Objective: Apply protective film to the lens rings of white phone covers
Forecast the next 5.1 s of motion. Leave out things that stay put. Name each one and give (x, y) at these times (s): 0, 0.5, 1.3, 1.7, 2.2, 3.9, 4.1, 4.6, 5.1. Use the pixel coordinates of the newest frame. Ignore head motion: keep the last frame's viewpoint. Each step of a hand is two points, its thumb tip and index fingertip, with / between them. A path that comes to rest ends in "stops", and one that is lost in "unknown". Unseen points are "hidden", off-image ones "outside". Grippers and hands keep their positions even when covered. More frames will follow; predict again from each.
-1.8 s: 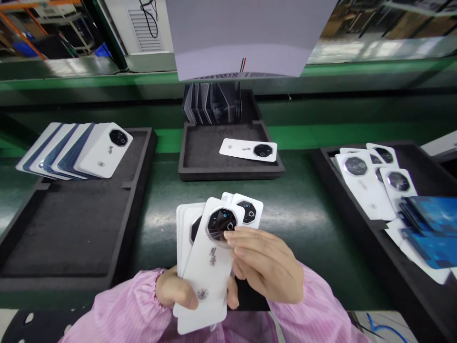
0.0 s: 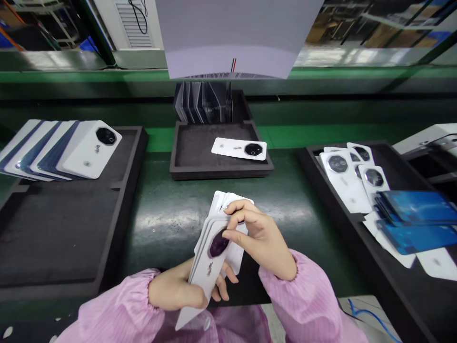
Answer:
white phone back cover: (208, 271) (198, 262) (199, 262) (205, 268) hidden (234, 241) stops
white phone back cover: hidden hidden hidden hidden (191, 269) (199, 260) (200, 260) stops
left hand: (203, 308)/(233, 279) (187, 297)/(221, 287) (187, 299)/(204, 298) (196, 303)/(233, 277) (181, 311)/(227, 247) (191, 296)/(229, 284) (194, 295)/(234, 275) (196, 296)/(236, 277) (195, 297)/(232, 278)
right hand: (223, 229)/(229, 231) (225, 277)/(211, 283) (225, 281)/(212, 283) (212, 240)/(222, 204) unknown

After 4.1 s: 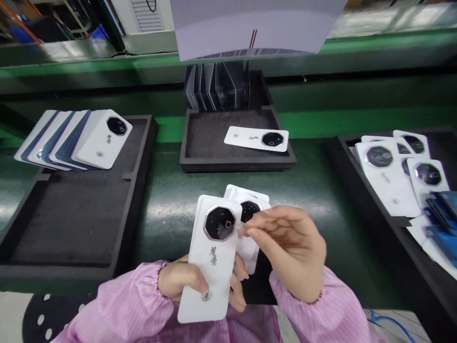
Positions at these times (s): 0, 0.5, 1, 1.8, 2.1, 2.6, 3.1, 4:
white phone back cover: (211, 259) (213, 262) (213, 261) (267, 220) (252, 225) (256, 223) stops
white phone back cover: hidden hidden hidden (203, 276) (199, 272) (220, 255) (221, 259) hidden
left hand: (204, 294)/(247, 276) (206, 294)/(248, 278) (204, 295)/(244, 279) (191, 316)/(244, 260) (190, 309)/(241, 251) (220, 288)/(242, 279) (220, 293)/(242, 279) unknown
right hand: (254, 235)/(267, 219) (242, 228)/(251, 210) (230, 234)/(233, 217) (306, 186)/(300, 178) (265, 194)/(264, 186) (229, 218)/(236, 211) (234, 224)/(243, 221) (241, 266)/(225, 263)

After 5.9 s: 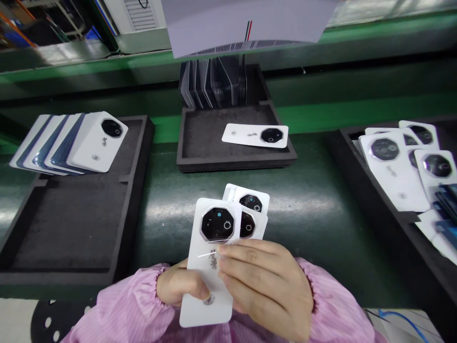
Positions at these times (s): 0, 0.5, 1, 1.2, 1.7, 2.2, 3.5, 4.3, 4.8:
right hand: (237, 284)/(221, 279) (241, 281)/(221, 276) (226, 271)/(226, 265) (233, 270)/(223, 269) (218, 302)/(218, 273) (216, 302)/(217, 273) (221, 300)/(216, 240) (225, 286)/(225, 249) (230, 262)/(224, 264)

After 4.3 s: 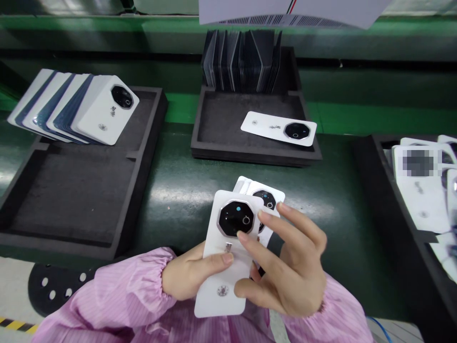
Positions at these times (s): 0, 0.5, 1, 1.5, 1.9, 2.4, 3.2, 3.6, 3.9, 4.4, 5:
left hand: (235, 254)/(253, 259) (230, 251)/(243, 258) (231, 254)/(246, 259) (239, 263)/(246, 274) (237, 262)/(249, 273) (237, 262)/(254, 281) (235, 266)/(259, 279) (237, 266)/(260, 277) (239, 270)/(260, 278) (238, 285)/(263, 293) (238, 285)/(264, 290)
right hand: (245, 282)/(242, 241) (242, 255)/(236, 256) (240, 251)/(237, 252) (237, 252)/(237, 251) (233, 252)/(238, 245) (235, 251)/(240, 238) (231, 249)/(250, 205) (233, 248)/(253, 206) (240, 255)/(241, 221) (233, 264)/(228, 231) (229, 266)/(229, 232)

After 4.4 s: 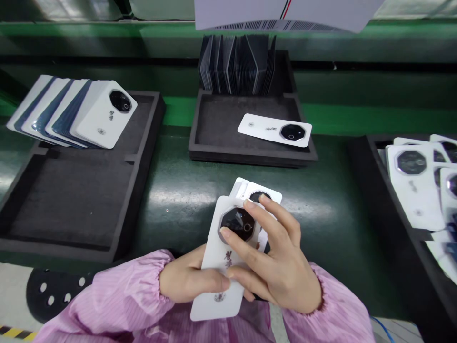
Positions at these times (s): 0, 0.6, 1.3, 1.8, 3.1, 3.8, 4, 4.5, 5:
white phone back cover: (226, 259) (226, 259) (227, 261) (236, 267) (228, 257) (228, 260) (228, 259) (227, 256) (226, 254)
left hand: (236, 287)/(260, 294) (236, 287)/(261, 291) (232, 289)/(256, 286) (235, 293)/(257, 285) (223, 286)/(253, 288) (227, 290)/(254, 289) (226, 288)/(253, 283) (227, 283)/(235, 277) (227, 282)/(233, 274)
right hand: (230, 266)/(226, 233) (227, 268)/(226, 234) (241, 263)/(244, 228) (261, 231)/(264, 223) (246, 258)/(233, 254) (239, 259)/(231, 256) (240, 260)/(230, 256) (234, 268)/(229, 262) (231, 283)/(228, 268)

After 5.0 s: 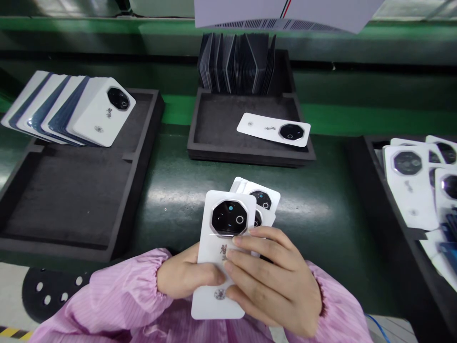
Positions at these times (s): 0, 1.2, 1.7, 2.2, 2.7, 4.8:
white phone back cover: (224, 253) (224, 253) (213, 232) (190, 221) (164, 207) (177, 212)
left hand: (224, 281)/(231, 273) (226, 278)/(233, 272) (210, 267)/(221, 245) unknown
right hand: (228, 282)/(225, 267) (230, 281)/(225, 265) (217, 274)/(214, 236) unknown

